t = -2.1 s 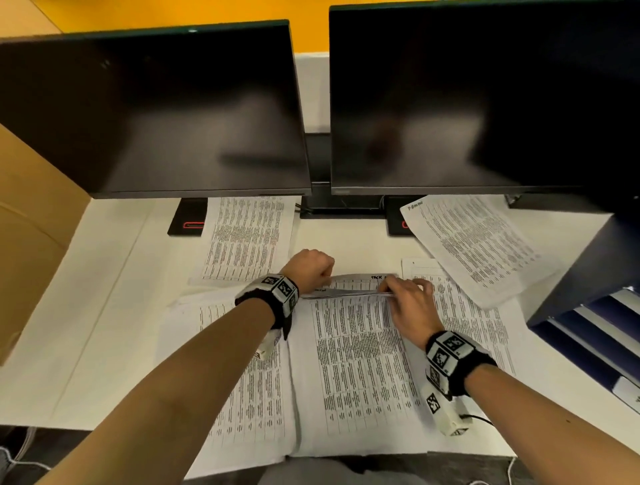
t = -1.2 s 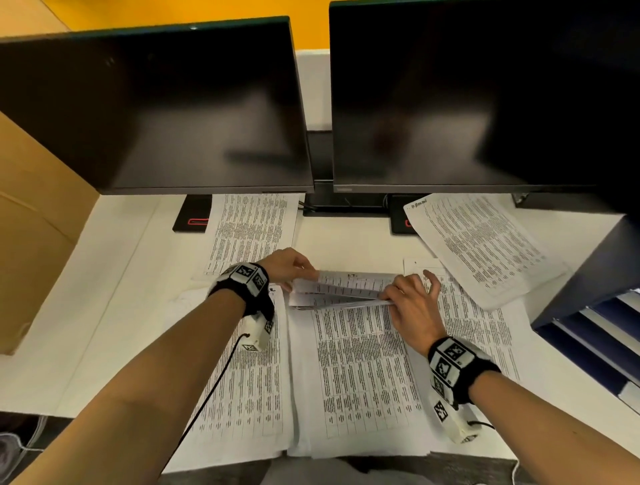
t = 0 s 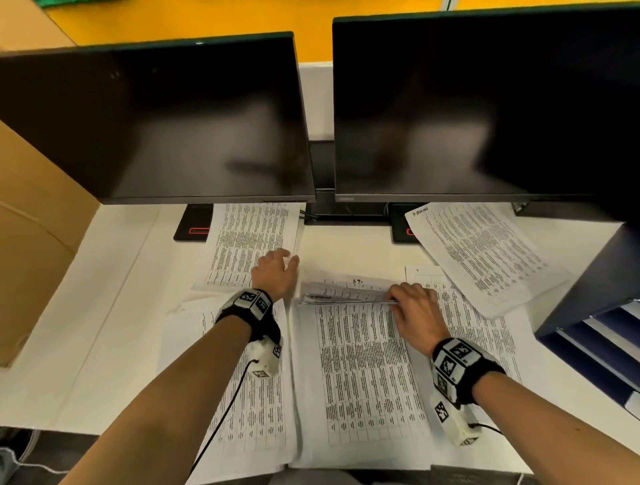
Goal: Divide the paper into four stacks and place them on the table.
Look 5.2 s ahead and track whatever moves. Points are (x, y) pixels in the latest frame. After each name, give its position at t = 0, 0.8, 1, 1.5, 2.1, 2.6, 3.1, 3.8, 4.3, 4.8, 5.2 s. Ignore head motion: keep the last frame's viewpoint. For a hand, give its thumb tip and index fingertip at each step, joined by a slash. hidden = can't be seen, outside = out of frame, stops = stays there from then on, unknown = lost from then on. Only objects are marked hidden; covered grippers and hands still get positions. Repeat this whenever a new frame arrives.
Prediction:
stack of printed papers: (364, 375) (356, 375) (359, 376) (363, 371) (358, 367) (357, 367) (359, 363) (363, 357) (357, 364) stops
printed sheet marked IT: (250, 243) (240, 262) (237, 256) (237, 256) (237, 256) hidden hidden hidden hidden hidden hidden
printed sheet marked IT: (352, 282) (352, 282) (349, 285) (349, 263) (312, 260) (253, 264) (238, 252) (246, 249) stops
left hand: (297, 257)/(288, 255) (303, 266)/(303, 259) (325, 292)/(323, 271) (299, 236)/(285, 223) (274, 282)/(276, 273) (201, 259)/(202, 254) (277, 241)/(279, 235) (318, 279)/(327, 278) (327, 278)/(325, 283) (327, 289)/(331, 281) (332, 291)/(333, 285)
right hand: (395, 307)/(386, 302) (387, 308)/(378, 305) (387, 312)/(376, 307) (398, 304)/(389, 300) (391, 301)/(382, 297) (391, 300)/(381, 297) (387, 292)/(379, 291) (391, 288)/(389, 283) (390, 303)/(390, 300) (400, 317)/(387, 311) (386, 308)/(381, 306)

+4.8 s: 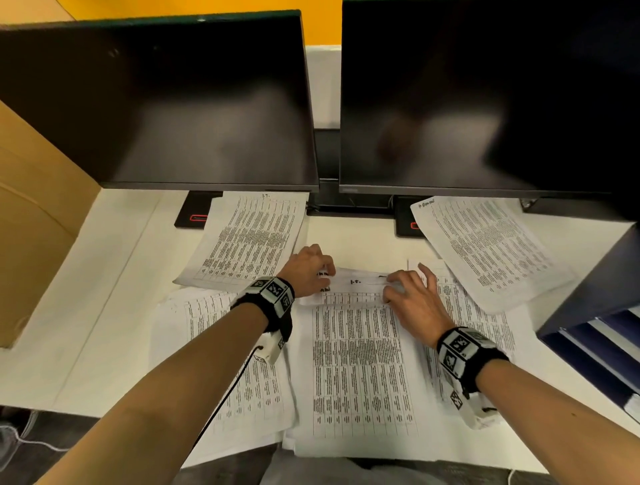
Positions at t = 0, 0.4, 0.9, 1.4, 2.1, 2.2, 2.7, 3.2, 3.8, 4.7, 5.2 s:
printed sheet marked IT: hidden hidden (355, 282) (362, 273) (306, 275) (285, 271) (246, 249) (240, 249) stops
left hand: (328, 281)/(331, 273) (332, 283)/(334, 277) (338, 283)/(332, 280) (335, 266)/(325, 256) (274, 271)/(274, 269) (250, 258)/(247, 255) (206, 226)/(184, 208) (342, 287)/(341, 271) (343, 279)/(334, 278) (316, 268)/(326, 265) (325, 274)/(320, 272)
right hand: (400, 312)/(388, 305) (387, 302)/(382, 300) (394, 303)/(382, 298) (394, 294)/(389, 293) (387, 288)/(381, 285) (387, 287)/(380, 285) (390, 301)/(374, 289) (388, 302)/(383, 294) (385, 302)/(385, 298) (393, 317)/(381, 305) (393, 304)/(380, 295)

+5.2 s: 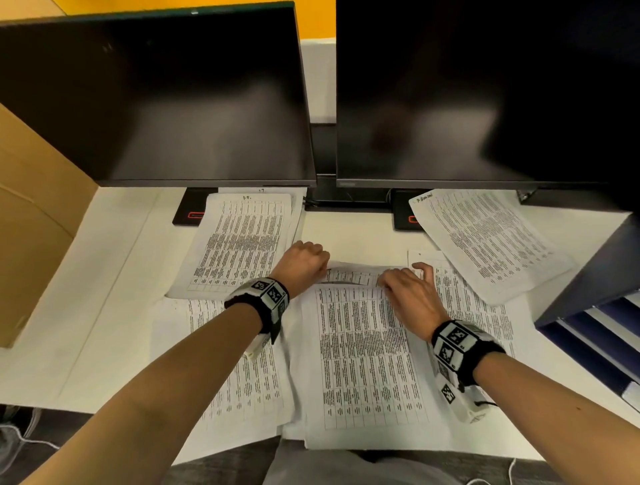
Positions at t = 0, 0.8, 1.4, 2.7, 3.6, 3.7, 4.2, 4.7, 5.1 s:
printed sheet marked IT: hidden (352, 275) (351, 263) (229, 255) stops
left hand: (324, 268)/(319, 267) (321, 273)/(316, 270) (320, 266)/(306, 249) (328, 259)/(326, 251) (326, 269)/(324, 270) (319, 283)/(321, 269) (324, 274)/(323, 272) (323, 281)/(325, 278) (328, 281)/(329, 272)
right hand: (392, 297)/(379, 288) (386, 293)/(381, 293) (394, 295)/(380, 288) (396, 298)/(374, 277) (393, 307)/(379, 299) (392, 308)/(379, 300) (394, 315)/(386, 308) (394, 309)/(380, 303) (392, 306)/(377, 299)

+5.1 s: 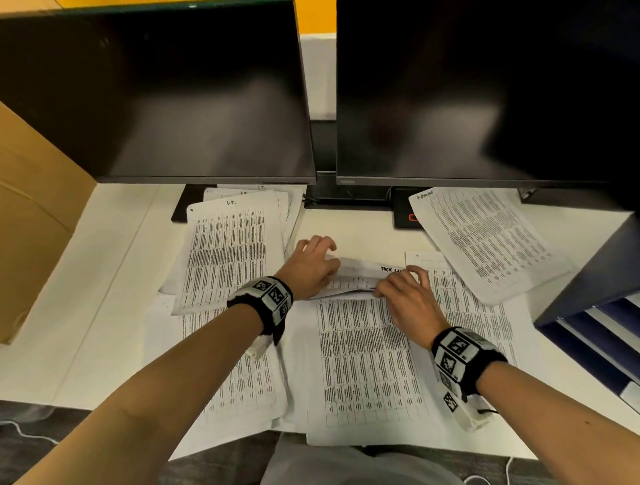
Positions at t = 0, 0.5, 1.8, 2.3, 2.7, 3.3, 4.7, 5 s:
stack of printed papers: (365, 352) (367, 353) (358, 340) (367, 351) (369, 351) (354, 317) (368, 329) (368, 329)
printed sheet marked IT: (352, 280) (350, 279) (236, 251) stops
small pile of printed papers: (476, 318) (476, 318) (476, 318) (476, 318) (476, 318) (476, 318) (476, 318) (478, 334)
printed sheet marked Task List: hidden hidden hidden hidden hidden (354, 313) (370, 327) (368, 331)
left hand: (327, 279)/(328, 270) (335, 264)/(320, 259) (315, 233)/(322, 231) (351, 274)/(337, 275) (342, 251)/(338, 250) (314, 266)/(314, 249) (327, 246)/(292, 239) (315, 273)/(291, 243)
right hand: (391, 305)/(377, 298) (400, 304)/(379, 292) (392, 294)/(373, 270) (390, 294)/(383, 286) (388, 289)/(382, 286) (391, 267)/(396, 250) (412, 285)/(411, 302) (416, 309)/(428, 293)

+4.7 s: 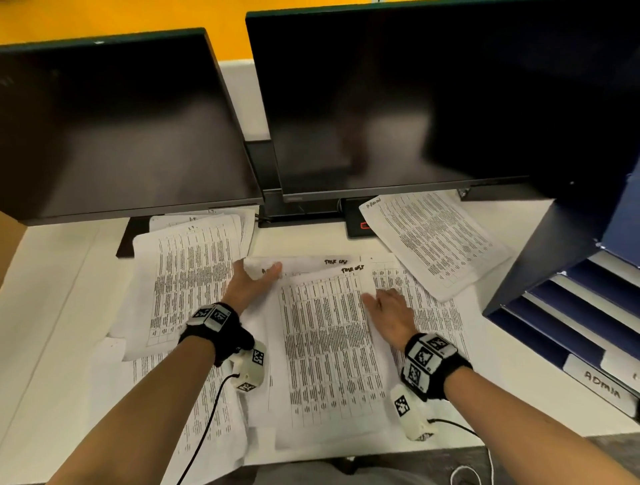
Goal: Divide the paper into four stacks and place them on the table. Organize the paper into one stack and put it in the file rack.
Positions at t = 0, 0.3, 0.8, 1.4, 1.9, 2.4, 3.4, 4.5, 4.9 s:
stack of printed papers: (322, 345) (325, 343) (321, 346) (310, 342) (298, 366) stops
small pile of printed papers: (432, 325) (430, 333) (425, 377) (434, 371) hidden hidden hidden hidden hidden
printed sheet marked Task List: (328, 342) (329, 345) (324, 341) (326, 339) (407, 362) (436, 361) (438, 350) stops
printed sheet marked Admin: hidden hidden hidden hidden (308, 324) (321, 325) (282, 283) (441, 233) (439, 236)
printed sheet marked Task List: hidden hidden hidden hidden hidden hidden hidden (312, 325) (313, 306)
left hand: (281, 265)/(247, 261) (273, 293)/(246, 265) (269, 290)/(245, 252) (277, 282)/(265, 266) (293, 283)/(286, 247) (294, 298)/(288, 266) (224, 243)/(228, 246) (283, 289)/(277, 263) (274, 258)/(267, 265)
right hand: (367, 293)/(369, 309) (374, 315)/(385, 298) (375, 337)/(381, 328) (364, 300)/(370, 303) (446, 330)/(443, 313) (461, 324)/(470, 289) (375, 276)/(366, 278) (449, 267)/(495, 267) (368, 302)/(367, 289)

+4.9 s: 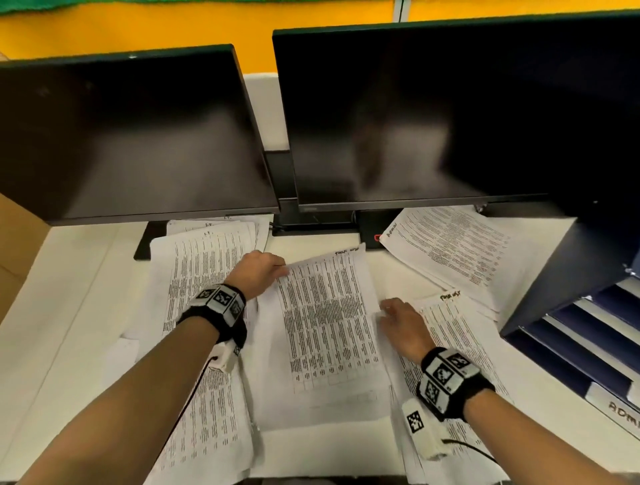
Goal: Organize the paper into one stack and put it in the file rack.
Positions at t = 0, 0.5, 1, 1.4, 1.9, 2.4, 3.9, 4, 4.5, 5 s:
printed sheet marked Task List: (325, 318) (289, 291) (431, 365) (435, 374) (453, 375) (453, 375) (453, 375) (453, 375) (453, 375) hidden
printed sheet marked Admin: hidden hidden (330, 361) (328, 362) (304, 314) (322, 296) (460, 256) stops
printed sheet marked Task List: hidden hidden hidden hidden hidden hidden (319, 323) (316, 309) (364, 339) (427, 362)
left hand: (288, 268)/(281, 274) (239, 232)/(242, 245) (305, 313)/(300, 290) (295, 293)/(291, 296) (256, 250)/(256, 251) (255, 256)/(255, 256) (292, 260)/(292, 260) (284, 249)/(287, 250) (266, 264)/(284, 264) (279, 290)/(281, 272)
right hand: (381, 316)/(380, 302) (341, 305)/(353, 285) (475, 355)/(491, 342) (396, 342)/(397, 314) (348, 314)/(366, 290) (382, 314)/(374, 311) (370, 312)/(376, 292) (365, 315)/(378, 288) (412, 330)/(414, 316) (455, 340)/(477, 302)

